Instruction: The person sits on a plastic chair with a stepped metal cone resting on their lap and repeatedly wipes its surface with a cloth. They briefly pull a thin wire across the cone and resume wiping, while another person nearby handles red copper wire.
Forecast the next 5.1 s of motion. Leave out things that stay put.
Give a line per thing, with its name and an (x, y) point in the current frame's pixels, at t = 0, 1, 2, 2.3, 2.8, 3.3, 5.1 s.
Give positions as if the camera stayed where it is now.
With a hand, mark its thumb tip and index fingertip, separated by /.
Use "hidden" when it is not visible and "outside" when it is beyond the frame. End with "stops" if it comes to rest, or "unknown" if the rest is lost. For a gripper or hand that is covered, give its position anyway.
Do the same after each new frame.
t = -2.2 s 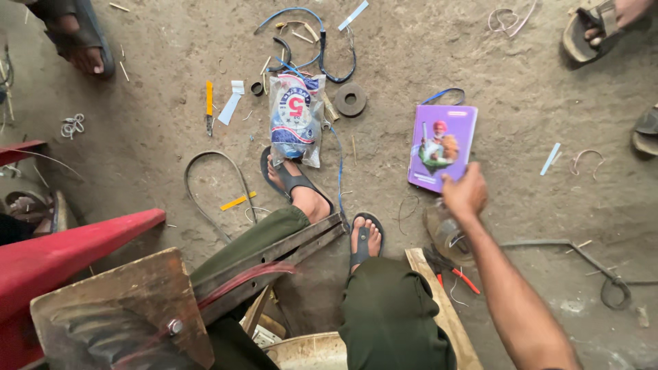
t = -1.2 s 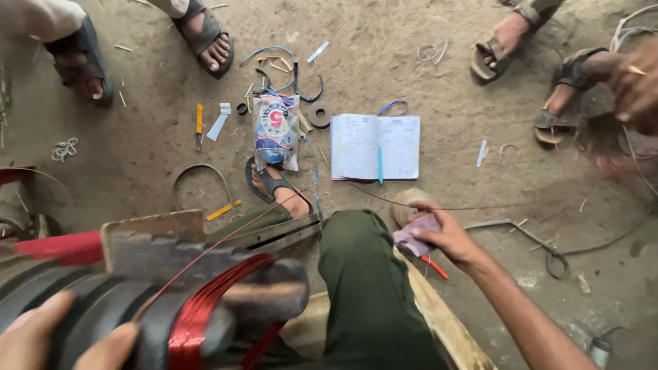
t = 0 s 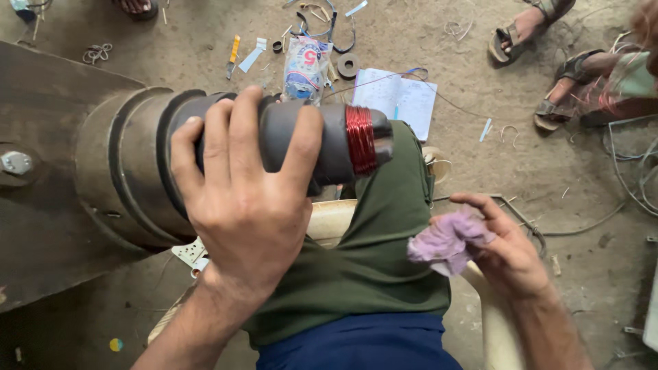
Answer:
purple cloth: (450, 241) (427, 239) (395, 90) (417, 114) (409, 102) (427, 137) outside
stepped metal cone with base plate: (164, 170) (163, 166) (159, 158) (156, 157) (159, 156) (161, 159) (191, 144)
thin red copper wire: (360, 140) (358, 147) (379, 144) (374, 147) (376, 144) (379, 139) (326, 144)
left hand: (269, 145)/(300, 103) (274, 147)/(301, 115) (299, 144)/(313, 107) (296, 142)/(309, 109) (296, 140)/(309, 106) (297, 142)/(311, 105) (299, 111)/(282, 72)
right hand: (471, 238)/(454, 198) (431, 244)/(425, 221) (400, 108)/(387, 82) (420, 122)/(409, 98) (415, 100)/(404, 81) (441, 132)/(424, 122) unknown

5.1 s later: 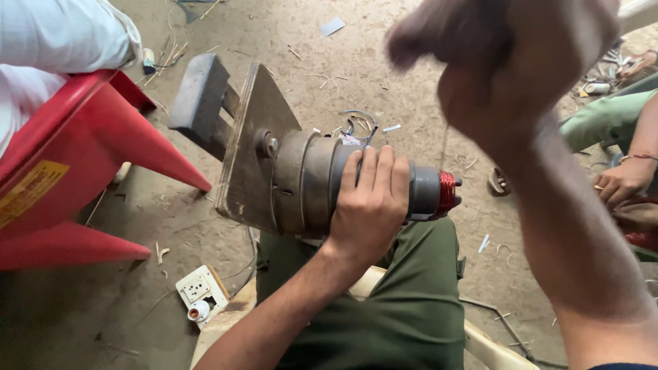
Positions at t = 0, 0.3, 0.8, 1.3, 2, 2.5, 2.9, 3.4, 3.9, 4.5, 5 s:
purple cloth: (437, 36) (347, 71) (324, 29) (388, 18) (391, 163) (394, 205) (396, 239) (421, 273) (419, 283) (441, 151) (470, 273)
stepped metal cone with base plate: (319, 183) (320, 181) (318, 184) (315, 185) (314, 180) (317, 181) (308, 178) (313, 177) (318, 177) (313, 177) (321, 162)
thin red copper wire: (446, 192) (437, 212) (444, 209) (451, 207) (410, 195) (411, 203) (436, 198) (454, 195) (453, 192) (462, 202) (467, 176)
left hand: (397, 180)/(397, 155) (399, 178)/(398, 154) (401, 190)/(401, 162) (400, 192)/(403, 165) (400, 201)/(453, 185) (394, 196)/(418, 164) (392, 183)/(411, 158) (403, 180)/(415, 162) (406, 181)/(415, 158) (406, 187)/(412, 166) (398, 161)/(396, 136)
right hand: (447, 21)/(463, 19) (317, 71)/(347, 32) (350, 5)/(334, 28) outside/(390, 21) (393, 163)/(387, 148) (386, 197)/(382, 185) (402, 230)/(391, 218) (443, 273)/(429, 258) (438, 281)/(419, 271) (453, 142)/(453, 134) (479, 267)/(451, 255)

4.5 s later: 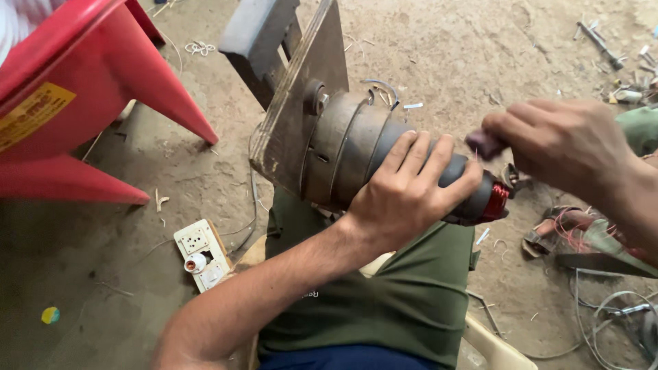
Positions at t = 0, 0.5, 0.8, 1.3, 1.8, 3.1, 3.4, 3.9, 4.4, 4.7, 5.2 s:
purple cloth: (485, 143) (490, 273) (541, 132) (484, 271) (429, 239) hidden (475, 270) (521, 239) (575, 203) (573, 206) (569, 210)
stepped metal cone with base plate: (352, 152) (361, 136) (363, 141) (362, 137) (352, 134) (354, 133) (362, 135) (353, 131) (360, 135) (354, 135) (363, 136)
thin red copper wire: (497, 200) (506, 174) (509, 189) (510, 180) (499, 175) (491, 180) (496, 180) (492, 177) (488, 175) (483, 176) (493, 182)
left hand: (453, 179)/(467, 157) (448, 149)/(452, 120) (452, 155)/(459, 129) (446, 152)/(453, 126) (446, 156)/(453, 128) (448, 154)/(457, 126) (451, 154)/(457, 126) (446, 152)/(453, 124) (449, 152)/(458, 126) (447, 155)/(456, 125) (451, 158)/(459, 129)
right hand: (501, 135)/(503, 127) (500, 269)/(474, 252) (544, 136)/(533, 133) (506, 270)/(477, 253) (434, 229)/(428, 217) (445, 179)/(435, 171) (492, 267)/(473, 255) (454, 174)/(444, 160) (566, 163)/(541, 183) (466, 140)/(453, 125) (567, 192)/(547, 193)

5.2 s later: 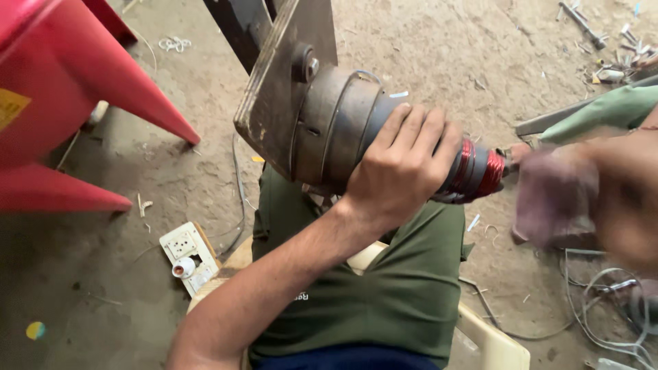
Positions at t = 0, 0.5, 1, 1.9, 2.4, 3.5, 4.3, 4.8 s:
purple cloth: (555, 195) (423, 252) hidden hidden (520, 216) hidden hidden (527, 224)
stepped metal cone with base plate: (343, 129) (337, 127) (333, 128) (334, 127) (339, 130) (331, 127) stops
thin red copper wire: (478, 171) (475, 160) (471, 166) (475, 167) (475, 171) (473, 169) (466, 166) (466, 166)
right hand: (552, 177)/(532, 180) (436, 240)/(428, 235) (445, 137)/(433, 129) (443, 177)/(433, 162) (515, 210)/(491, 194) (438, 169)/(426, 162) (442, 141)/(433, 131) (526, 203)/(509, 207)

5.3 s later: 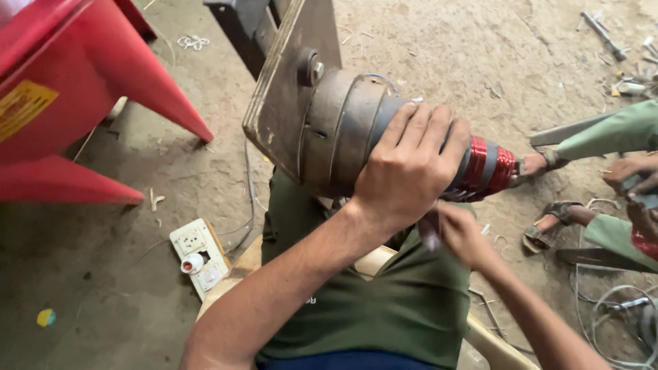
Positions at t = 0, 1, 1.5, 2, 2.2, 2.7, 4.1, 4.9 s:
purple cloth: (430, 229) (533, 138) (476, 263) (496, 233) (505, 221) (528, 186) (424, 328) (441, 207)
thin red copper wire: (485, 168) (491, 181) (496, 168) (486, 177) (492, 176) (480, 171) (487, 161) (476, 164)
left hand: (444, 148)/(454, 119) (456, 153)/(465, 124) (451, 150)/(457, 120) (446, 159)/(458, 127) (449, 152)/(459, 121) (449, 148)/(457, 121) (454, 142)/(478, 116) (442, 156)/(457, 120)
right hand: (442, 217)/(429, 206) (541, 129)/(528, 134) (487, 245)/(478, 245) (456, 157)/(448, 146) (429, 222)/(417, 214) (534, 175)/(516, 184) (415, 327)/(418, 324) (441, 204)/(439, 197)

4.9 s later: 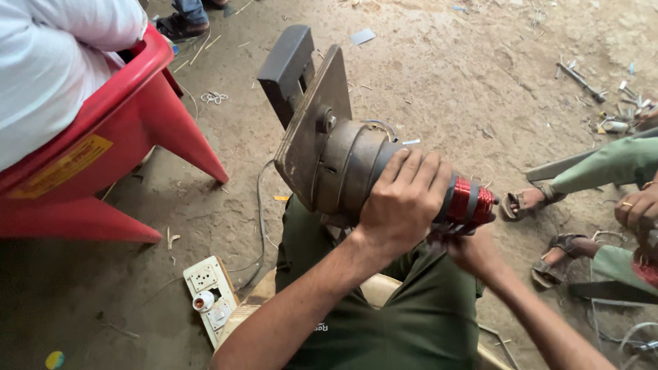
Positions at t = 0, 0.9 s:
purple cloth: (440, 241) (429, 257)
right hand: (440, 237)/(437, 231) (438, 259)/(429, 243)

